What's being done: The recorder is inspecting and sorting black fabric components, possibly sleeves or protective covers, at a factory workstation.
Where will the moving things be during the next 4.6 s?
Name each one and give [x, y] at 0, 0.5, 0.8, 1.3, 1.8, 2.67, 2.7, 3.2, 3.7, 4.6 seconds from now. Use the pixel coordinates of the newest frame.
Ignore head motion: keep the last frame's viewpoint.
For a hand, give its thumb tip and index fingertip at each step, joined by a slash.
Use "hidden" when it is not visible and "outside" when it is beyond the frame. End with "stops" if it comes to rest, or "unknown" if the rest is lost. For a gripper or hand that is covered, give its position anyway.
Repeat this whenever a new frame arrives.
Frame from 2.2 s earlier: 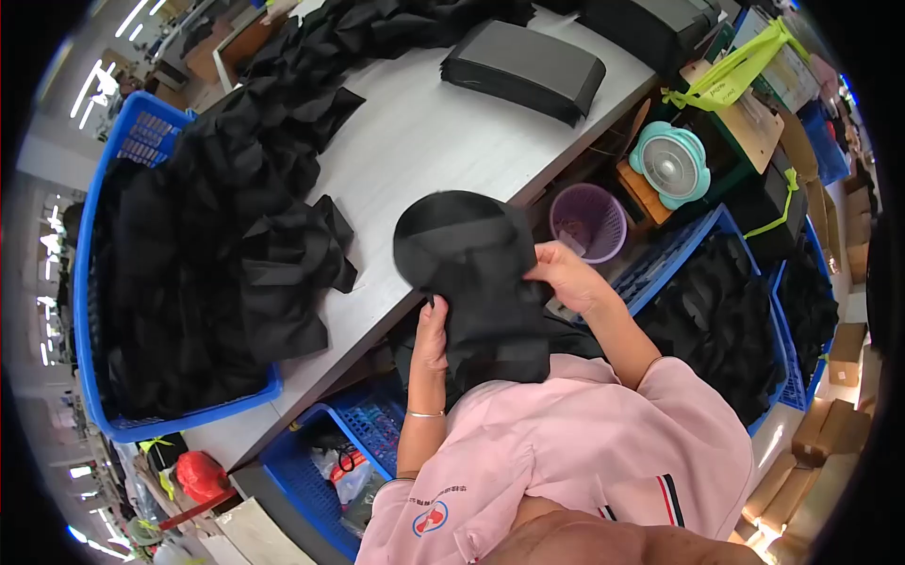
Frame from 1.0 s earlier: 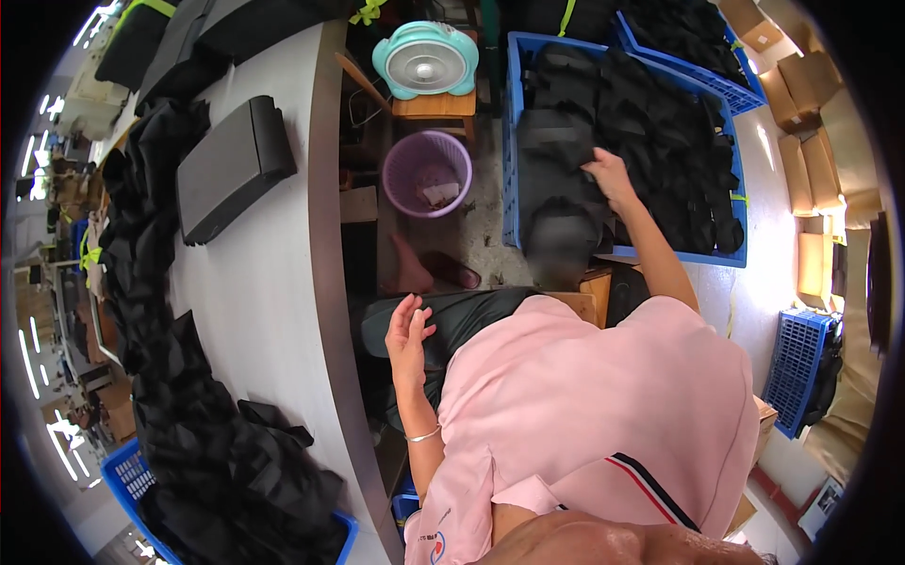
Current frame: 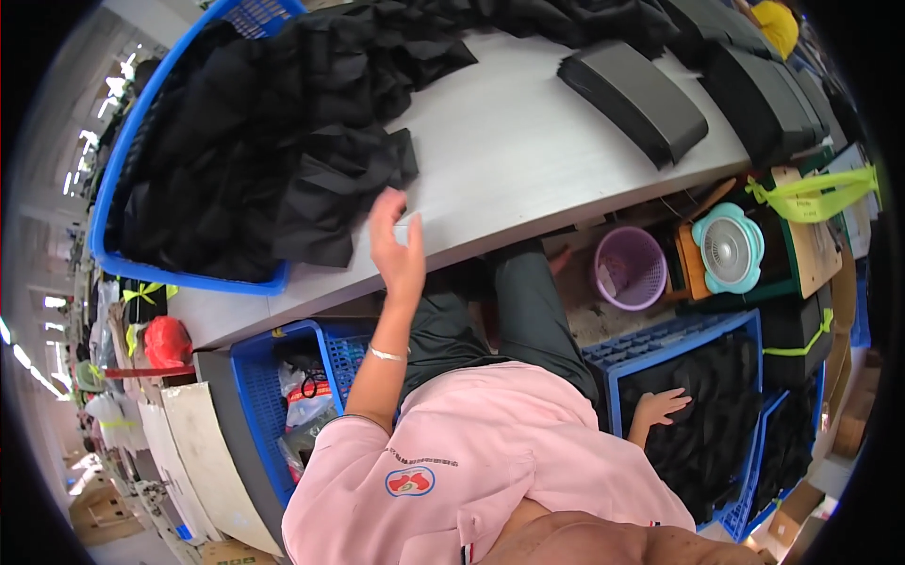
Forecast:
black fabric sleeve: [332, 198] [333, 193] [344, 155] [502, 179] [522, 235] [471, 239] [486, 255] [515, 320] [478, 299] [483, 288]
left hand: [414, 219]/[401, 198] [339, 175]/[328, 180] [399, 187]/[396, 180] [543, 285]/[541, 276] [566, 339]/[570, 338] [465, 192]/[471, 195] [491, 211]/[495, 214] [512, 294]/[528, 287] [490, 216]/[493, 190] [455, 267]/[480, 267]
right hand: [653, 399]/[683, 389] [575, 274]/[585, 244] [487, 260]/[476, 244] [496, 237]/[494, 214] [509, 164]/[501, 160] [532, 244]/[539, 221] [534, 232]/[542, 209] [490, 227]/[495, 241] [441, 332]/[441, 332] [547, 198]/[530, 197]

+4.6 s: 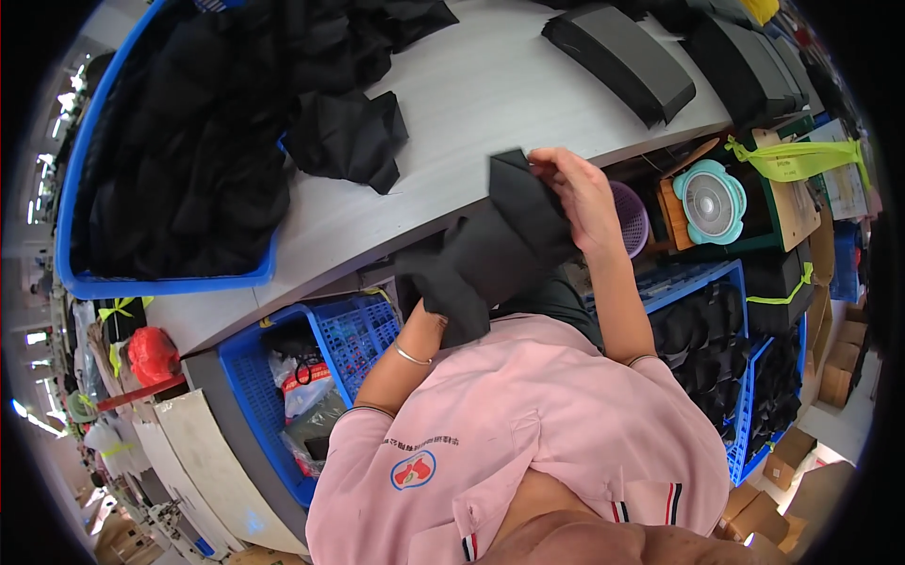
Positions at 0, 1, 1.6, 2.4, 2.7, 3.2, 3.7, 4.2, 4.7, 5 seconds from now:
black fabric sleeve: [488, 251] [474, 125] [497, 131] [508, 119] [479, 104] [494, 93] stops
dark gray stiffener sheet: [629, 56] [629, 56] [629, 56] [629, 56] [629, 56] [629, 56] [634, 50] [562, 206] [506, 207] [524, 221]
left hand: [455, 232]/[481, 230] [446, 201]/[451, 188] [465, 150]/[475, 136] [461, 157]/[464, 141] [448, 154]/[455, 137] [451, 139]/[433, 120] [511, 199]/[515, 184] [539, 209]/[582, 198] [520, 209]/[531, 193] [509, 205]/[511, 190]
right hand: [552, 157]/[533, 157] [567, 119]/[570, 108] [544, 133]/[512, 134] [537, 138]/[549, 126] [527, 134]/[536, 109] [629, 77]/[644, 61] [631, 94]/[636, 94] [565, 259]/[563, 256] [548, 247]/[556, 244] [551, 254]/[545, 231]

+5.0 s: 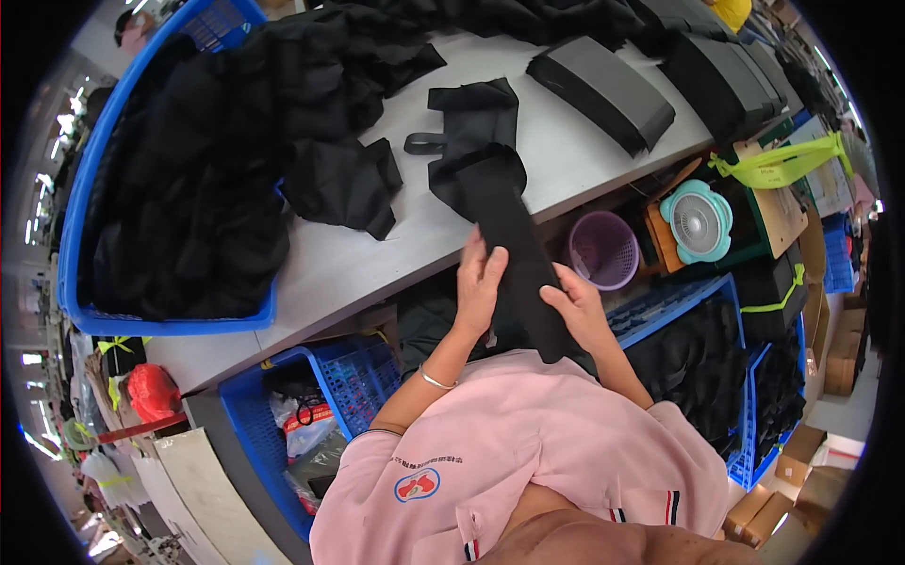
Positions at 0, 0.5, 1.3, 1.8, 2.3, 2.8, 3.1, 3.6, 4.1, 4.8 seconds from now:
black fabric sleeve: [475, 138] [502, 137] [531, 163] [527, 169] [512, 179] [531, 162] [502, 178] [506, 168] [514, 180] [492, 209]
dark gray stiffener sheet: [516, 261] [530, 243] [538, 240] [549, 245] [537, 247] hidden hidden hidden hidden hidden
left hand: [502, 247]/[503, 231] [479, 196]/[496, 174] [512, 266]/[508, 216] [513, 243]/[521, 193] [517, 259]/[512, 200] [488, 245]/[478, 214] [460, 251]/[467, 239] [494, 258]/[501, 259] [486, 271]/[482, 270] [484, 159]/[478, 135]
right hand: [544, 291]/[537, 268] [540, 259]/[540, 226] [545, 179]/[532, 173] [552, 202]/[522, 188] [540, 190]/[521, 181] [522, 189]/[523, 177] [494, 232]/[482, 212] [479, 236]/[476, 212] [482, 250]/[485, 238] [487, 292]/[483, 268]

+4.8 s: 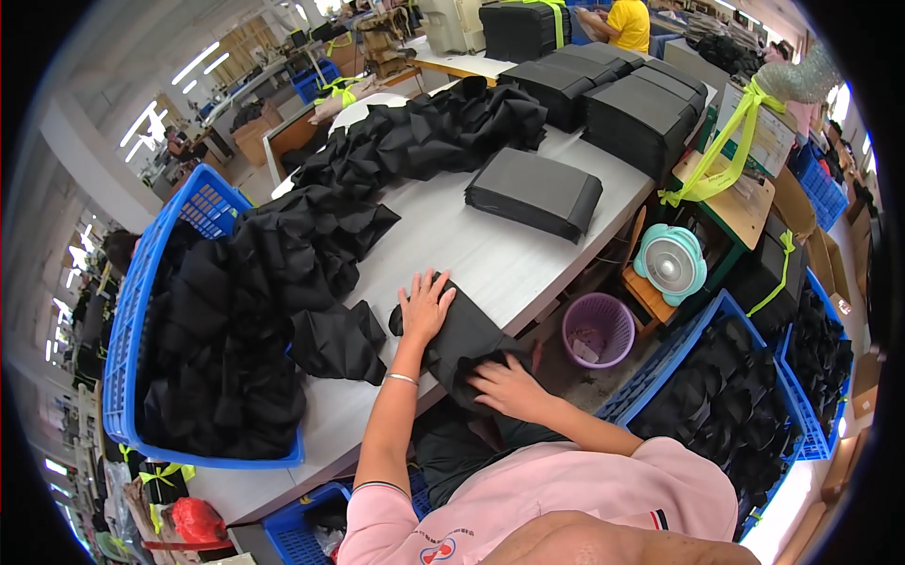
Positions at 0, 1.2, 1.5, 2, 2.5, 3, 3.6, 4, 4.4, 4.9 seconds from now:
black fabric sleeve: [460, 339] [764, 409] hidden hidden hidden hidden hidden hidden hidden hidden
black fabric sleeve: [339, 342] [339, 342] [339, 342] [339, 342] [418, 319] [465, 324] [524, 336] [520, 309] [421, 353] [477, 355]
left hand: [452, 294]/[443, 273] [400, 304]/[387, 285] [409, 311]/[397, 296] [392, 357]/[370, 345] [432, 361]/[431, 357] [509, 378]/[501, 356] [518, 361]/[464, 319] [504, 358]/[512, 354] [371, 307]/[384, 307] [465, 346]/[468, 345]
right hand: [481, 407]/[473, 388] [755, 457]/[757, 451] [761, 460]/[760, 456] [597, 372]/[594, 355] [440, 367]/[431, 360] [483, 350]/[477, 351] [511, 327]/[500, 327] [491, 306]/[486, 302] [458, 409]/[443, 391] [492, 341]/[483, 329]

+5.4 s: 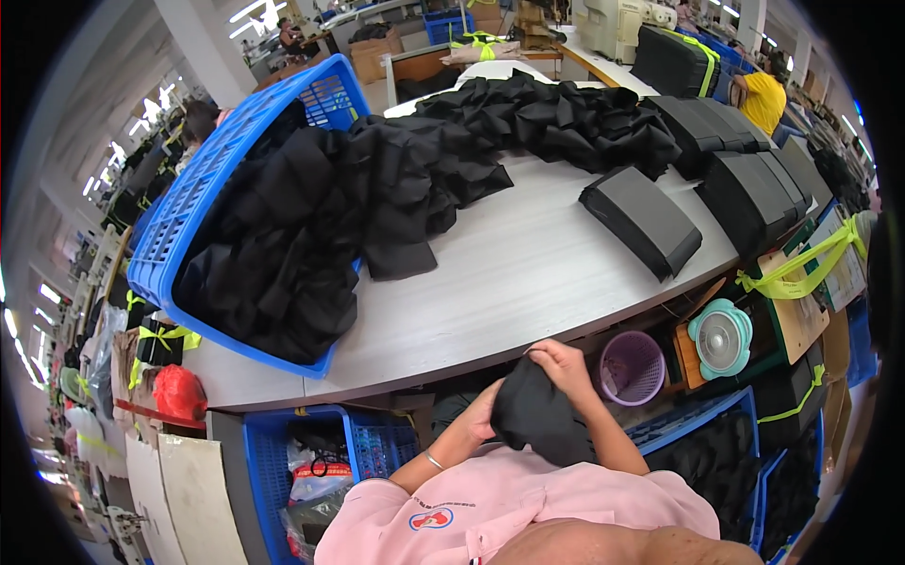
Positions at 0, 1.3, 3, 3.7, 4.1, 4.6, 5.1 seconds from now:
black fabric sleeve: [539, 412] [473, 400] [513, 296] [532, 291] [518, 290] [507, 277] [513, 272]
left hand: [517, 379]/[535, 379] [498, 377]/[502, 341] [495, 359]/[502, 348] [496, 291]/[515, 291] [494, 303]/[502, 291] [478, 306]/[465, 294] [474, 329]/[460, 296]
right hand: [529, 353]/[525, 346] [523, 374]/[514, 371] [578, 266]/[580, 253] [542, 316]/[536, 303] [570, 289]/[547, 287] [561, 295]/[567, 293] [567, 306]/[570, 286]

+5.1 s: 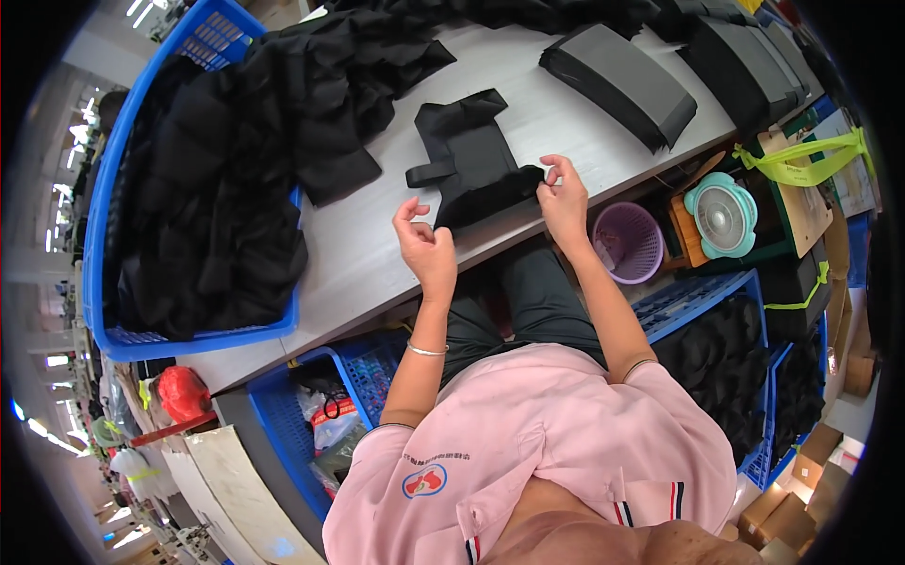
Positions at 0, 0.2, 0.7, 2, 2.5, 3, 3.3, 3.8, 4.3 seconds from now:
black fabric sleeve: [471, 160] [474, 158] [478, 164] [478, 164] [478, 164] [470, 147] [497, 155] [522, 165] [521, 186]
dark gray stiffener sheet: hidden hidden hidden [582, 253] [541, 257] [538, 268] [537, 264] [535, 256] hidden
dark gray stiffener sheet: [626, 79] [626, 79] [628, 72] [585, 255] [542, 259] stops
left hand: [440, 234]/[415, 201] [460, 208]/[435, 170] [474, 187]/[449, 169] [559, 245]/[609, 240] [563, 277]/[566, 262] [467, 212]/[466, 184] [515, 236]/[534, 216] [524, 273]/[487, 220] [515, 266]/[516, 221]
right hand: [546, 188]/[546, 164] [530, 188]/[531, 164] [641, 100]/[641, 92] [595, 296]/[583, 284] [568, 300]/[567, 277] [554, 277]/[555, 254] [519, 217]/[524, 211] [544, 188]/[527, 179] [547, 195]/[531, 188]

